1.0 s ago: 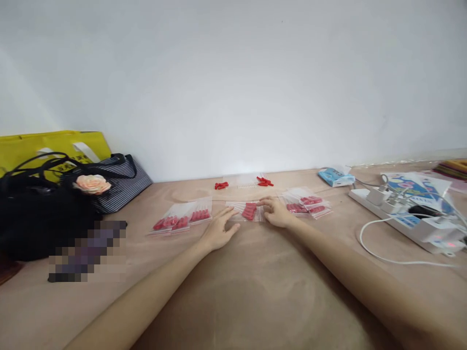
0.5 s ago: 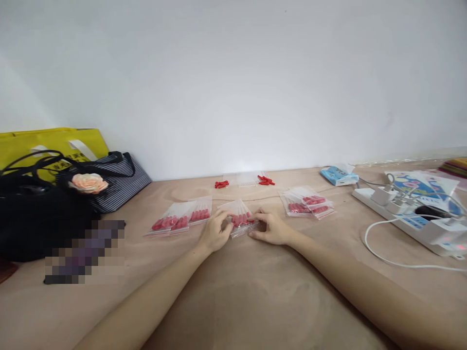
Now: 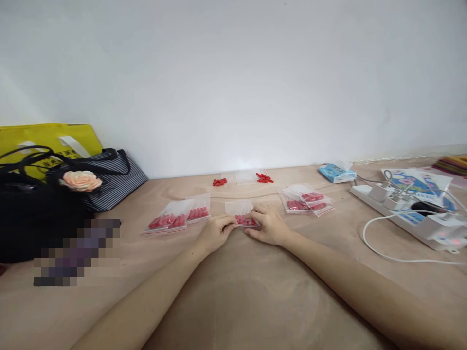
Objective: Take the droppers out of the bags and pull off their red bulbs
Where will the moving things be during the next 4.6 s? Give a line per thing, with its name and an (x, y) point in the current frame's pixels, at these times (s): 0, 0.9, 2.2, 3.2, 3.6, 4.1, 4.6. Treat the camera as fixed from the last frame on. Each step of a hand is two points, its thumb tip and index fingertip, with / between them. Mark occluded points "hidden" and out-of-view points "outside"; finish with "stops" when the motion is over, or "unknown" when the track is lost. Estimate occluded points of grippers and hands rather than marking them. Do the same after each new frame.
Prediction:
clear zip bag: (241, 214) (242, 212) (245, 211) (248, 219) (249, 219) (242, 221) (242, 222)
left hand: (236, 223)/(239, 228) (237, 216)/(231, 209) (242, 222)/(234, 209) (239, 225)/(237, 210) (239, 228)/(241, 217) (238, 227)/(235, 222) (238, 228)/(235, 220)
right hand: (247, 231)/(245, 221) (241, 230)/(243, 223) (248, 216)/(249, 221) (266, 212)/(262, 216) (263, 211)/(269, 213) (250, 226)/(249, 221) (245, 226)/(250, 221)

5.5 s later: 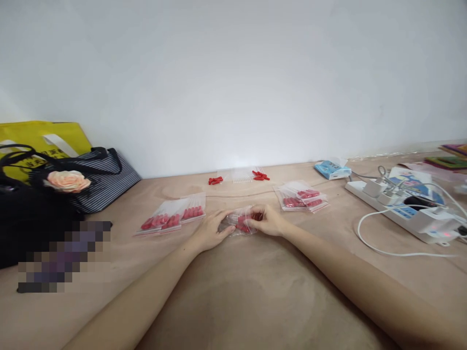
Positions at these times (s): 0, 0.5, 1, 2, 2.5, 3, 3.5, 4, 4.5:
bunch of droppers with red bulbs: (243, 219) (246, 216) (249, 222) (272, 198) (263, 205) (265, 205) stops
pair of droppers with red bulbs: hidden hidden hidden (244, 227) (244, 227) (244, 227) (244, 227) (243, 225) (255, 211)
right hand: (245, 224)/(246, 226) (248, 221)/(247, 221) (251, 231)/(248, 226) (273, 200)/(268, 195) (258, 212)/(264, 211) (273, 202)/(270, 202) (263, 211)/(264, 213) (249, 232)/(253, 232) (256, 215)/(257, 209)

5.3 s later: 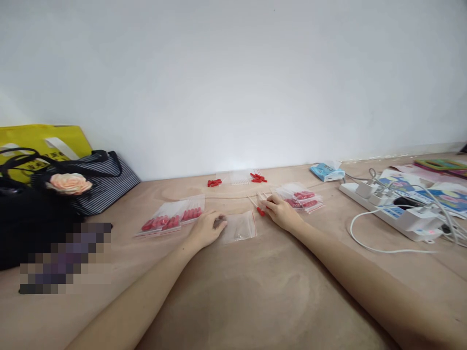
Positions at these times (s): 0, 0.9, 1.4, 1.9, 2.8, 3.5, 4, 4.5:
clear zip bag: (238, 227) (231, 232) (167, 208) (158, 217) stops
clear zip bag: (193, 208) (193, 208) (193, 208) (195, 208) (226, 214) (232, 216) stops
left hand: (225, 222)/(226, 219) (217, 224)/(215, 219) (154, 208)/(154, 208) (187, 223)/(199, 212) (228, 228)/(229, 228) (235, 227)/(236, 234) stops
right hand: (266, 208)/(261, 208) (254, 250)/(245, 245) (250, 255)/(241, 239) (250, 254)/(241, 239) (250, 235)/(247, 234) (243, 230)/(240, 233) (241, 231)/(241, 236) (238, 229)/(235, 233)

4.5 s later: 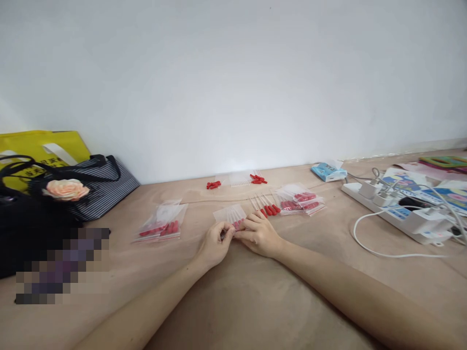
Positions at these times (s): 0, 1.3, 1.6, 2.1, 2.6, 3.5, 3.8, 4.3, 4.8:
clear zip bag: (231, 218) (232, 224) (234, 226) (231, 224) (230, 232) (228, 234) (230, 236) (231, 235) (224, 233)
bunch of droppers with red bulbs: hidden hidden hidden hidden hidden hidden (236, 232) (247, 224) (269, 195)
left hand: (233, 229)/(233, 235) (226, 229)/(226, 236) (229, 230)/(232, 219) (226, 236)/(226, 236) (226, 238)/(225, 225) (226, 241)/(226, 230) (226, 241)/(226, 227) (226, 240)/(225, 226) (217, 239)/(216, 224)
right hand: (238, 235)/(234, 238) (247, 235)/(244, 240) (250, 236)/(249, 236) (248, 237)/(247, 225) (247, 239)/(239, 228) unknown

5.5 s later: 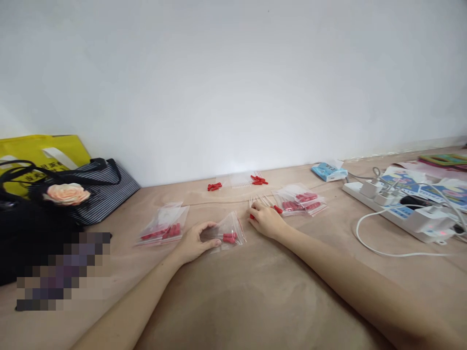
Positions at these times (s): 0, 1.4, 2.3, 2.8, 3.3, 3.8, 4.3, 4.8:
clear zip bag: (227, 234) (227, 236) (227, 238) (228, 240) (223, 243) (179, 206) (135, 234) (132, 235)
pair of droppers with red bulbs: (226, 237) (234, 235) (276, 206) (266, 208) stops
left hand: (220, 241)/(219, 227) (221, 241)/(220, 228) (219, 242)/(222, 235) (220, 246)/(226, 227) (212, 235)/(204, 217) (164, 209)/(161, 201) (170, 238)/(170, 234) (168, 239)/(180, 234)
right hand: (251, 218)/(250, 217) (237, 238)/(238, 237) (277, 207)/(277, 207) (265, 211)/(268, 213) (243, 270)/(235, 251) (246, 259)/(238, 244) stops

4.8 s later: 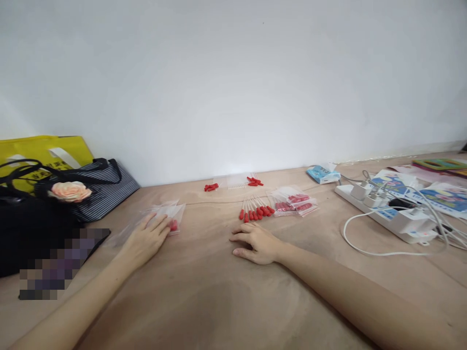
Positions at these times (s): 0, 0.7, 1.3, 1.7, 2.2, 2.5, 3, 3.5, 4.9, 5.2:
clear zip bag: (172, 219) (178, 215) (221, 219) (219, 221) (218, 220) (219, 218) (214, 219) (212, 220) (211, 240) (210, 239)
left hand: (163, 237)/(175, 232) (173, 229)/(184, 227) (224, 233)/(227, 235) (229, 237)/(226, 237) (227, 235)/(226, 237) (223, 231)/(225, 236) (221, 231)/(223, 235) (223, 230)/(224, 235) (209, 247)/(209, 233) (209, 244)/(208, 233)
right hand: (236, 256)/(229, 243) (238, 246)/(234, 238) (239, 238)/(236, 231) (239, 229)/(236, 231) (238, 225)/(237, 230) (233, 237)/(231, 232) (225, 231)/(227, 235) (226, 231)/(227, 234) (223, 240)/(224, 238) (224, 255)/(224, 238)

